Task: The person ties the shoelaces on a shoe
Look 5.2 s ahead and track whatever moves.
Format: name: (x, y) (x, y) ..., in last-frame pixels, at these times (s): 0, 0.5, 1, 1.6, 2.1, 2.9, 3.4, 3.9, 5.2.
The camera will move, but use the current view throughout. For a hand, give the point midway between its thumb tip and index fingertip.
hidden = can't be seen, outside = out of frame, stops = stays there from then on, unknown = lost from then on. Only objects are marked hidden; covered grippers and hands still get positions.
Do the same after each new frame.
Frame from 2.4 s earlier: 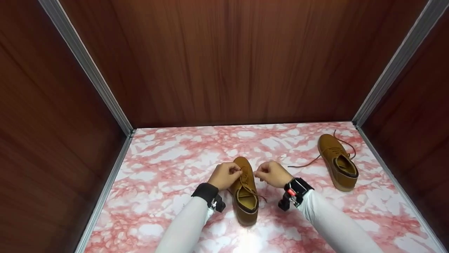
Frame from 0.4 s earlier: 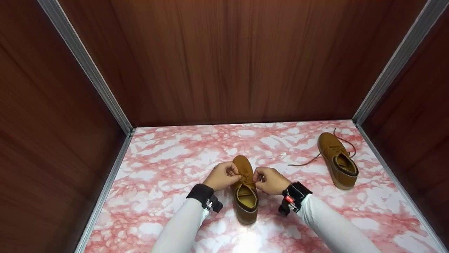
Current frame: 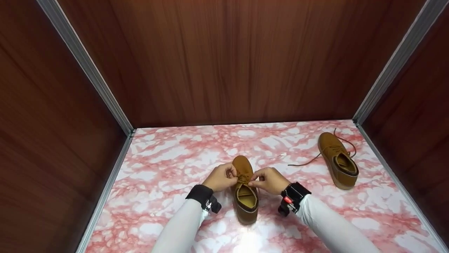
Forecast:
right hand: (253, 182) (255, 178) (248, 174) (250, 176) (253, 177) (250, 176) (253, 178) (251, 177) (255, 174)

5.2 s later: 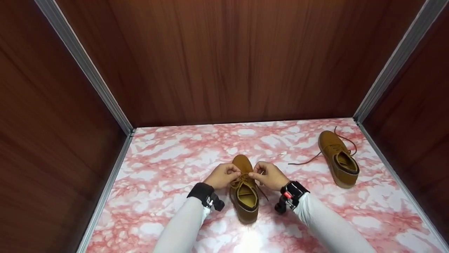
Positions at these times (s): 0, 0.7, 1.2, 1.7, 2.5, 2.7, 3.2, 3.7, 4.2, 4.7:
left hand: (244, 172) (244, 171) (244, 171) (239, 170) (231, 176) (231, 177) stops
right hand: (256, 173) (255, 184) (252, 178) (259, 172) (269, 174) (270, 176) (271, 178) (273, 177) (273, 178) (278, 178)

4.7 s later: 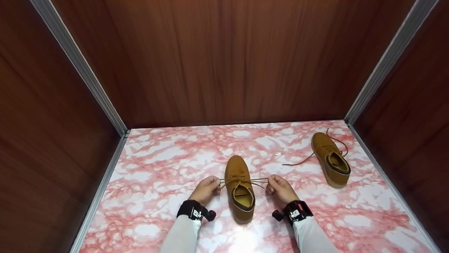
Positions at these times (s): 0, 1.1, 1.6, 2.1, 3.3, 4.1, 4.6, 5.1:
left hand: (224, 180) (222, 179) (223, 179) (226, 180) (232, 186) (242, 197) (245, 195) (235, 192)
right hand: (273, 178) (274, 179) (273, 179) (271, 178) (272, 177) (261, 187) (257, 193) (249, 189)

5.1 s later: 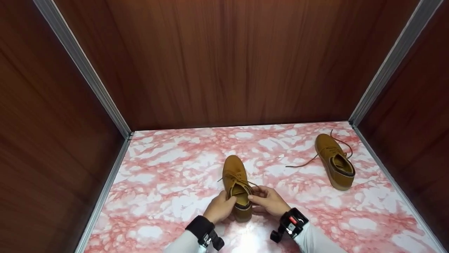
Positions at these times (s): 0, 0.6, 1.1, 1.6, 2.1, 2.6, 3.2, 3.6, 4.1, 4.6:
tan lace-up shoe: (237, 188) (225, 173) (222, 165) (206, 154) (199, 149) stops
tan lace-up shoe: (335, 162) (335, 162) (335, 162) (335, 162) (333, 157) (333, 158) (323, 158) (314, 148) (289, 145) (266, 151)
left hand: (238, 195) (222, 179) (217, 170) (203, 159) (195, 154) (192, 153) (191, 149) (200, 141) (232, 150) (255, 158)
right hand: (252, 191) (238, 176) (240, 172) (279, 164) (330, 161) (340, 169) (329, 168) (321, 161) (302, 165) (284, 173)

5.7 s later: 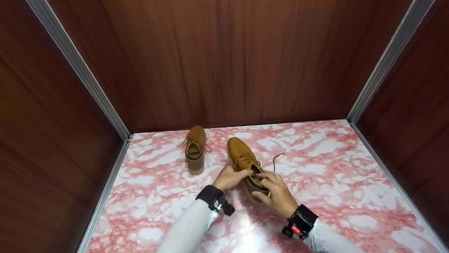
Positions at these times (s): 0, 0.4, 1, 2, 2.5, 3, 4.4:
tan lace-up shoe: (247, 168) (245, 181) (246, 189) stops
left hand: (252, 168) (246, 182) (244, 191) (242, 189) (228, 181) (225, 176) (230, 147)
right hand: (259, 188) (273, 177) (280, 179) (284, 182) unknown

